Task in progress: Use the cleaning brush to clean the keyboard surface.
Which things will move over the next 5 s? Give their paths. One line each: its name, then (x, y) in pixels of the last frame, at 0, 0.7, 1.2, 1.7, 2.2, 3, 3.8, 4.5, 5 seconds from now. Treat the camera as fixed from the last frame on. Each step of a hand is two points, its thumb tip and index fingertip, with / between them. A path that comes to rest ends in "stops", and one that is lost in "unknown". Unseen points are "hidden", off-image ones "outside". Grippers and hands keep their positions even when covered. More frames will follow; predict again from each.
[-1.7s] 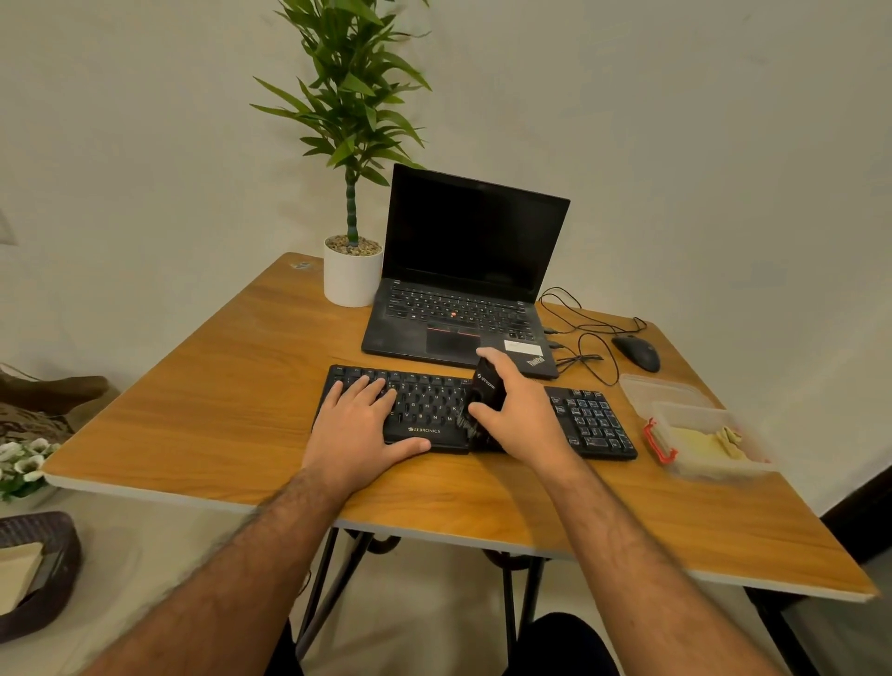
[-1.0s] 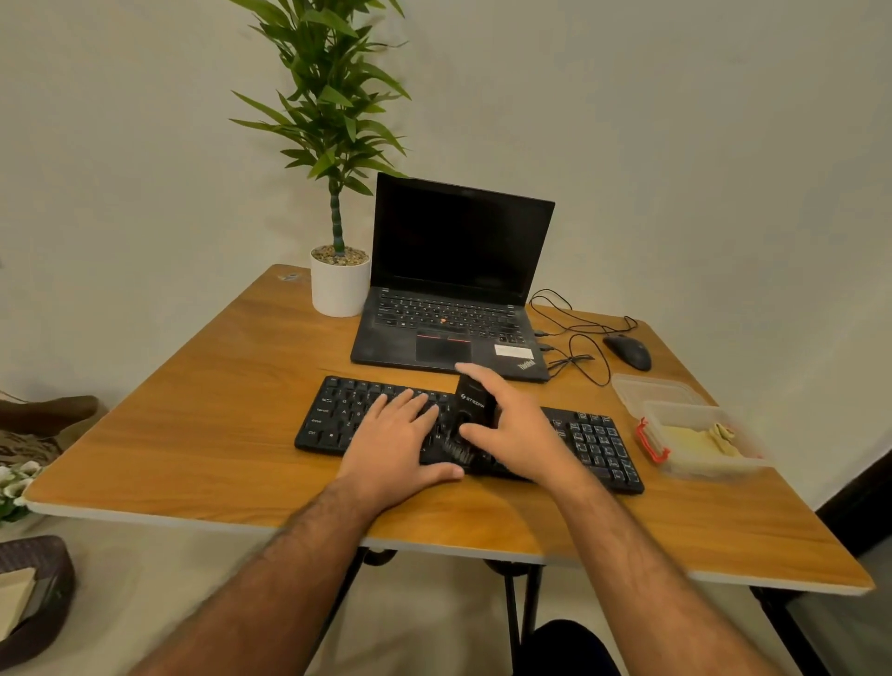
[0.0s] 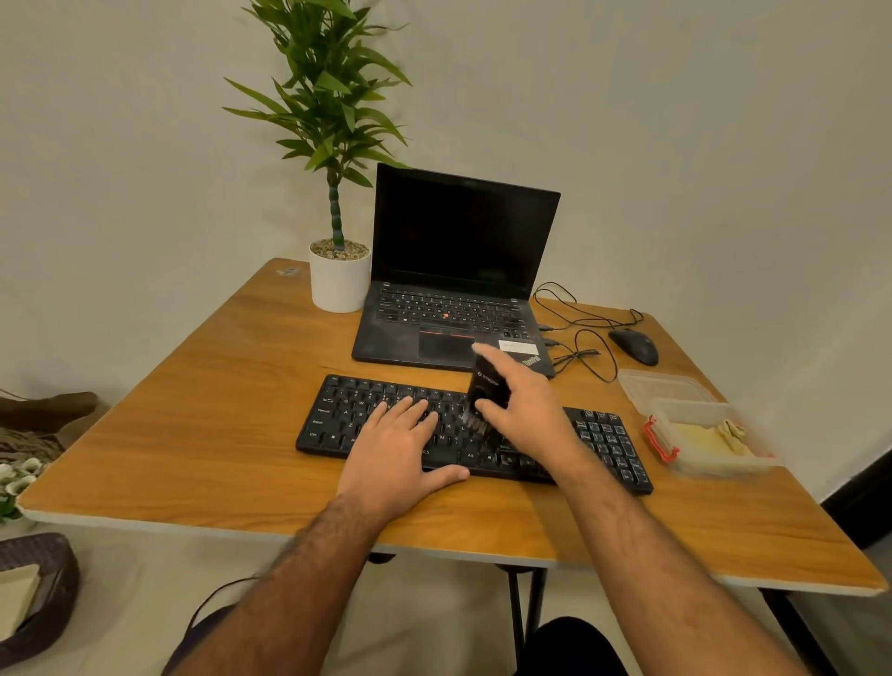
black cleaning brush: (485, 390) (467, 386) (481, 362) (476, 374) (472, 362) (503, 360) (508, 369) (509, 377) (516, 380)
right hand: (476, 401)/(473, 340) (462, 396)/(456, 337) (472, 375)/(470, 318) (470, 382)/(459, 327) (462, 372)/(457, 315) (497, 370)/(498, 316) (505, 381)/(507, 326) (503, 385)/(510, 329) (508, 391)/(522, 332)

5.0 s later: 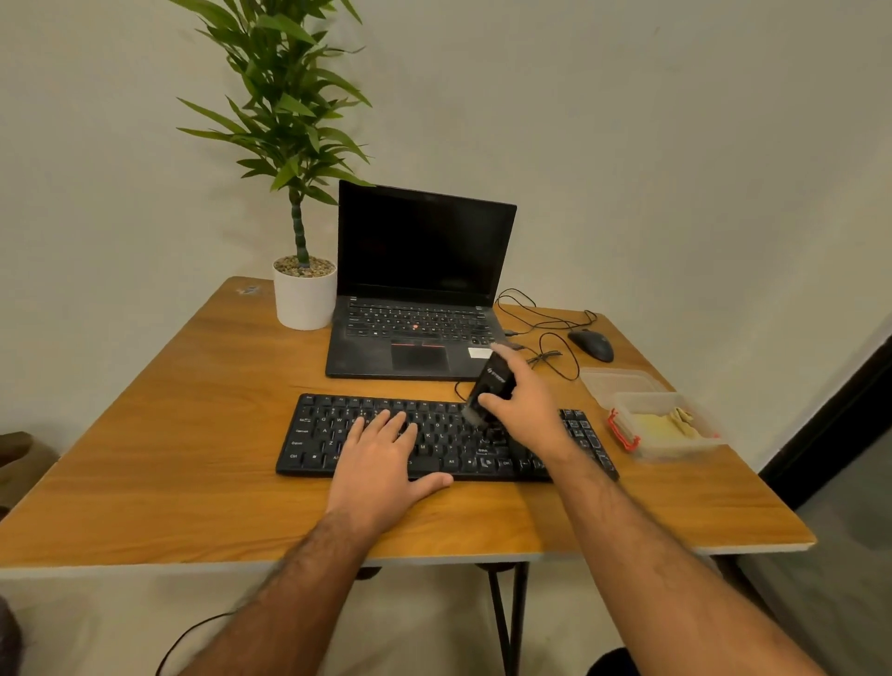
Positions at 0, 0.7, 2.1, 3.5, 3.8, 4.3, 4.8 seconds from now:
black cleaning brush: (491, 386) (506, 391) (503, 397) (493, 422) (488, 434) (491, 428) (487, 424)
left hand: (455, 470)/(415, 413) (466, 471)/(433, 414) stops
right hand: (484, 397)/(493, 341) (497, 402)/(501, 345) (494, 406)/(498, 349) (483, 427)/(477, 370) (478, 440)/(468, 383) (479, 432)/(479, 374) (477, 434)/(473, 370)

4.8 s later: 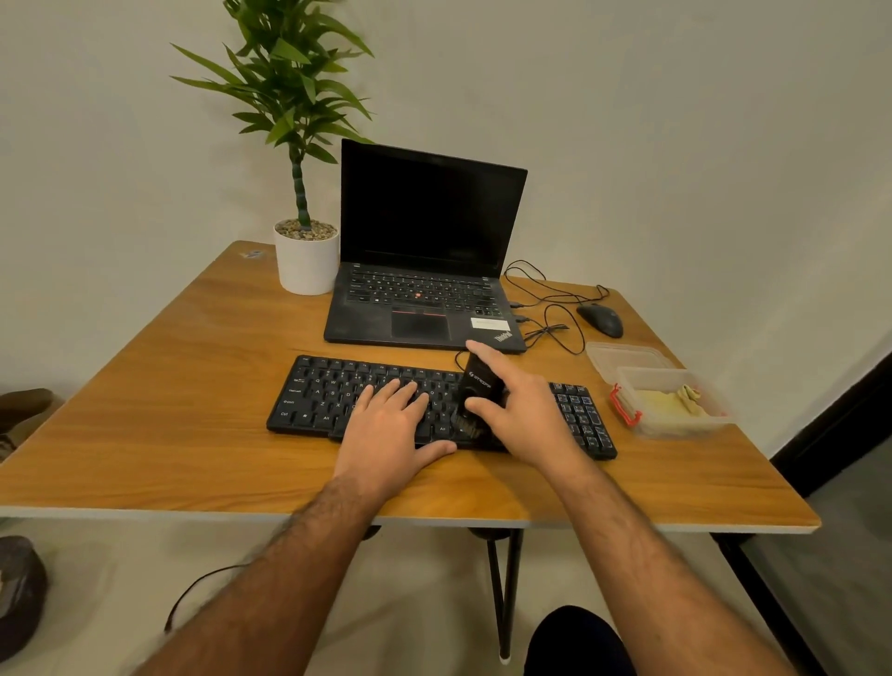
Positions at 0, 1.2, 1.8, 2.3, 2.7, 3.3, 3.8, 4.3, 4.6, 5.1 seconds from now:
black cleaning brush: (479, 390) (488, 396) (498, 406) (488, 384) (515, 358) (510, 368) (512, 414) (506, 393) (502, 387) (502, 396)
right hand: (469, 399)/(468, 335) (479, 407)/(475, 344) (487, 412)/(488, 349) (477, 389)/(472, 330) (507, 362)/(518, 308) (501, 374)/(510, 320) (498, 425)/(508, 362) (492, 401)/(507, 339) (488, 395)/(501, 333) (491, 404)/(493, 340)

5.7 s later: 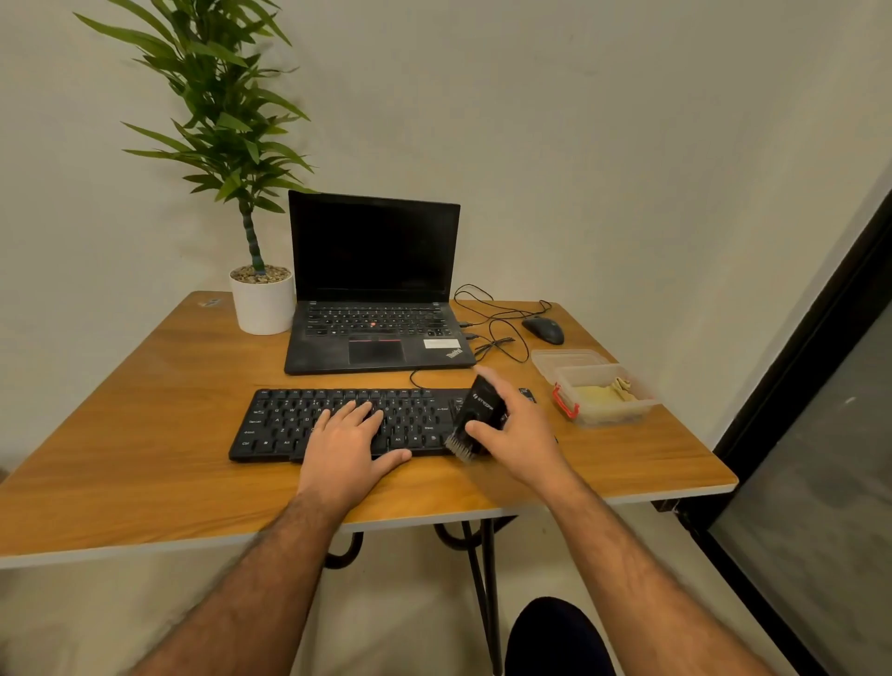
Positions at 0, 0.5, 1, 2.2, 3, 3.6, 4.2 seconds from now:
black cleaning brush: (479, 411) (517, 388) (503, 367) (464, 370) (474, 372) (462, 369) (496, 355)
left hand: (412, 444)/(379, 402) (419, 449)/(393, 400) (459, 444)/(435, 399) stops
right hand: (469, 424)/(476, 361) (501, 395)/(536, 347) (491, 370)/(519, 329) (461, 372)/(460, 327) (473, 378)/(471, 333) (456, 376)/(461, 331) (489, 359)/(501, 314)

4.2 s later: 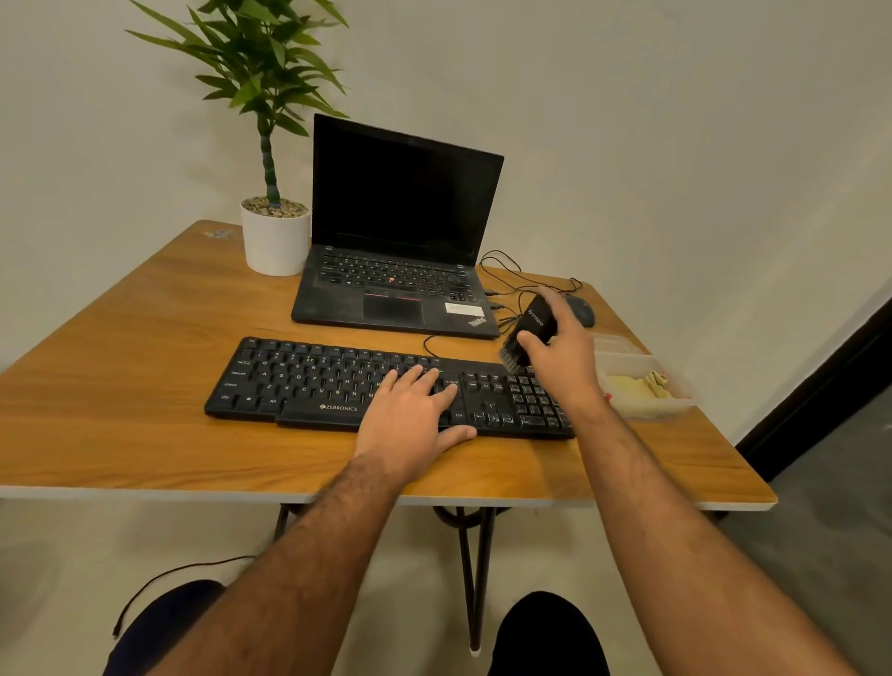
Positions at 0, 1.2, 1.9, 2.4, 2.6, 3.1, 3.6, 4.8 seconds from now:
black cleaning brush: (531, 329) (471, 327) (513, 357) (508, 354) (503, 369) (502, 370) (511, 362) (514, 382)
right hand: (523, 332)/(544, 282) (464, 334)/(469, 286) (498, 368)/(506, 316) (493, 363)/(504, 306) (493, 377)/(497, 322) (489, 375)/(497, 318) (498, 371)/(503, 310) (503, 389)/(513, 332)

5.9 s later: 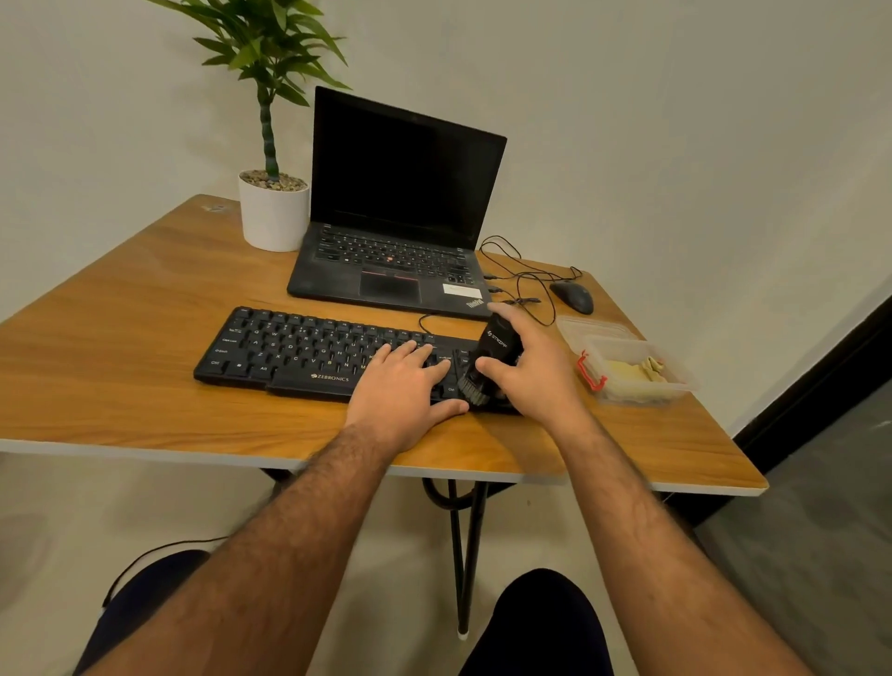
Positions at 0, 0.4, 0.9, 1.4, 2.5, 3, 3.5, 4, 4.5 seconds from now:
black cleaning brush: (495, 353) (502, 340) (489, 306) (516, 309) (580, 358) (566, 315) (528, 319) (519, 317) (529, 322)
left hand: (470, 399)/(449, 352) (468, 398)/(447, 352) (469, 397)/(448, 352) (470, 398)/(449, 352) (453, 404)/(434, 355) (505, 408)/(477, 359) stops
right hand: (482, 357)/(493, 297) (491, 343)/(502, 287) (479, 311)/(491, 262) (506, 316)/(520, 266) (568, 363)/(602, 310) (553, 317)/(585, 277) (520, 322)/(533, 274) (511, 323)/(523, 273) (521, 326)/(531, 276)

